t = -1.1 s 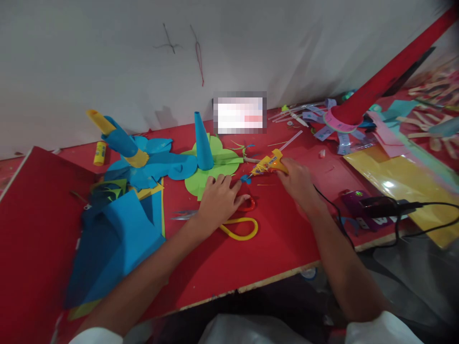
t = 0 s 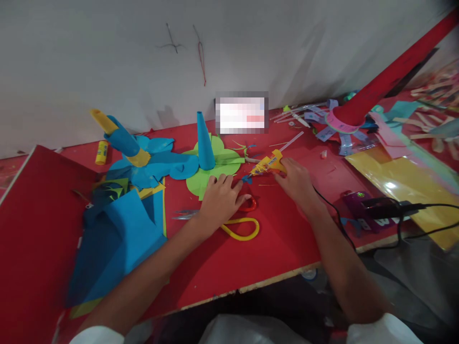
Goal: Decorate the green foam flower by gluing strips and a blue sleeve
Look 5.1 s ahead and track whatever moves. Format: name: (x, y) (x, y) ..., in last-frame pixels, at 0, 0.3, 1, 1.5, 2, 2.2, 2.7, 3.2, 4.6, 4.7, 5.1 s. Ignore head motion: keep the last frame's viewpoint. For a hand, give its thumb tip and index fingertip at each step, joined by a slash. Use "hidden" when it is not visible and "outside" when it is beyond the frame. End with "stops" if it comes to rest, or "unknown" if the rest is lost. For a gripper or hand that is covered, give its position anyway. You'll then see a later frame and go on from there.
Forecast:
yellow hot glue gun: (272, 162) (273, 161) (274, 160) (280, 156) (291, 162) stops
blue foam sleeve sheet: (181, 167) (181, 167) (181, 167) (181, 167) (181, 167) (181, 167) (175, 168) (177, 167) (232, 168) (233, 166) (227, 176)
left hand: (248, 195)/(241, 184) (248, 196)/(241, 184) (248, 195)/(241, 184) (247, 195)/(242, 183) (231, 189)/(231, 189) (197, 177)/(197, 172) (166, 172)/(171, 171) (177, 179)/(177, 167) (218, 188)/(221, 192) (221, 186)/(220, 189) (228, 178)/(223, 183)
right hand: (275, 171)/(274, 166) (278, 170)/(275, 165) (271, 170)/(277, 164) (271, 168)/(283, 160) (303, 158)/(304, 158) (294, 158)/(289, 160) (236, 182)/(231, 186) (241, 180)/(235, 182) (248, 164)/(250, 169) (248, 165)/(251, 174) (249, 176)/(238, 163)

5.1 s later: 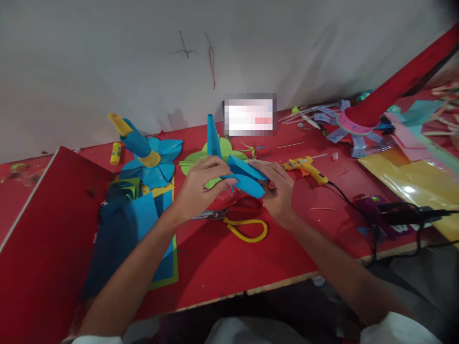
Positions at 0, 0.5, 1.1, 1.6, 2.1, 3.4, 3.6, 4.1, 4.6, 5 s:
blue foam sleeve sheet: (242, 177) (245, 175) (241, 168) (242, 170) (246, 170) (229, 162) (229, 163) (227, 164) (223, 161) (227, 174)
left hand: (238, 179)/(233, 184) (240, 175)/(233, 178) (236, 172)/(227, 156) (236, 171)/(230, 157) (239, 173)/(235, 161) (222, 161)/(215, 148) (221, 161)/(214, 146) (221, 161)/(214, 148) (222, 161)/(213, 144) (219, 172)/(225, 152)
right hand: (258, 177)/(248, 164) (266, 176)/(249, 164) (252, 178)/(258, 159) (252, 176)/(254, 166) (250, 176)/(250, 170) (265, 186)/(267, 183) (262, 185)/(263, 184) (263, 184)/(260, 188) (269, 177)/(264, 181) (250, 180)/(252, 183)

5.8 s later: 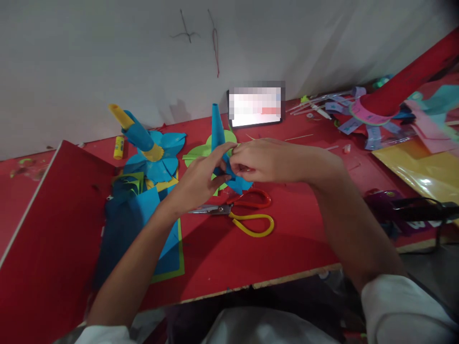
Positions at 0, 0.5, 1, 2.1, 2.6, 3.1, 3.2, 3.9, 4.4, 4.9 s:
blue foam sleeve sheet: (234, 179) (234, 178) (228, 157) (235, 158) (237, 159) (239, 161) (239, 162) (241, 166) stops
left hand: (229, 175)/(240, 146) (230, 175)/(239, 143) (225, 155)/(213, 129) (234, 160)/(220, 144) (231, 163)/(229, 167) (235, 161)/(225, 158) (236, 163)/(228, 159) (240, 171)/(239, 166) stops
right hand: (239, 173)/(244, 177) (237, 170)/(238, 175) (271, 143)/(267, 139) (254, 162)/(259, 152) (249, 166)/(249, 168) (260, 162)/(261, 160) (256, 166)/(255, 162) (250, 169)/(250, 172) stops

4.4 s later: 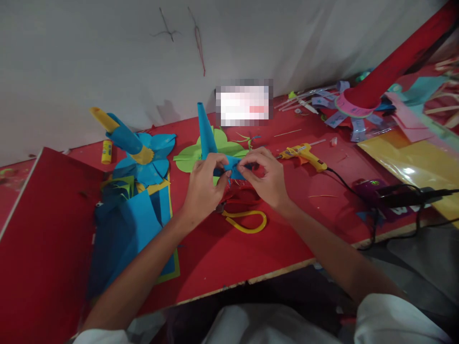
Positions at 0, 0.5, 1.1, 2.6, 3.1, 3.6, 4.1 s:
blue foam sleeve sheet: (232, 166) (232, 167) (224, 156) (229, 160) (229, 159) (226, 159) (218, 154)
left hand: (230, 172)/(229, 166) (231, 172)/(229, 166) (222, 160)/(210, 157) (228, 168)/(216, 163) (229, 165)/(212, 145) (224, 163)/(208, 147) (212, 156)/(199, 147)
right hand: (239, 166)/(240, 168) (239, 165)/(240, 167) (238, 163)/(247, 143) (233, 168)/(233, 165) (233, 169)/(233, 170) (229, 172)/(232, 166) (254, 157)/(250, 175)

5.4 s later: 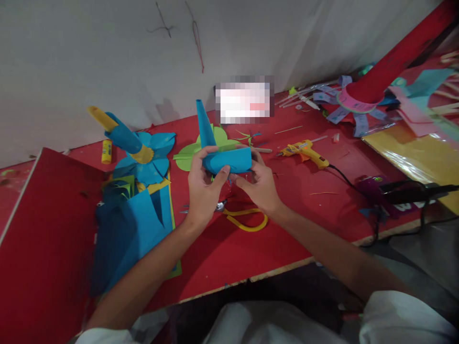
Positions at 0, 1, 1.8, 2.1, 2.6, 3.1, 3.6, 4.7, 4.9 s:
left hand: (231, 165)/(218, 150) (231, 166)/(218, 151) (234, 166)/(220, 143) (231, 165)/(218, 143) (232, 166)/(218, 143) (231, 164)/(217, 142) (218, 156)/(210, 143) (220, 158)/(219, 161) (215, 158)/(214, 161)
right hand: (228, 174)/(230, 168) (226, 176)/(228, 167) (240, 164)/(244, 169) (240, 164)/(244, 169) (239, 165)/(243, 171) (240, 164)/(243, 169) (245, 159)/(248, 165) (246, 157)/(248, 162) (253, 152)/(249, 155)

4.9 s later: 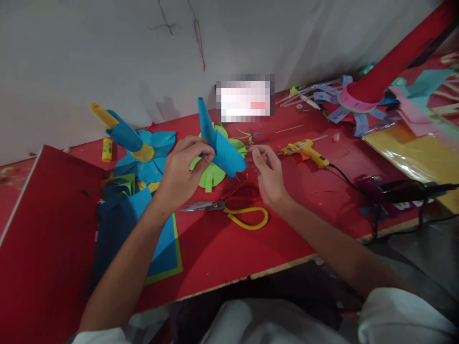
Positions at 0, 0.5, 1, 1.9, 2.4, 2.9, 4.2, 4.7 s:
blue foam sleeve sheet: (227, 155) (229, 165) (232, 162) (201, 90) (208, 139) (207, 141) (207, 143) (194, 133)
green foam flower with blue cone: (212, 166) (212, 166) (212, 166) (212, 166) (212, 166) (212, 166) (212, 159) (194, 160)
left hand: (216, 156)/(216, 159) (221, 161)/(223, 158) (227, 168)/(222, 169) (197, 104)/(199, 96) (208, 127)/(194, 99) (215, 146)/(204, 116) (211, 124)/(206, 123) (193, 107)/(189, 105)
right hand: (254, 151)/(250, 153) (236, 167)/(230, 157) (237, 165)/(232, 155) (255, 151)/(258, 173) (241, 159)/(243, 173) (239, 161)/(241, 173) (231, 172)/(229, 174) (238, 206)/(224, 192)

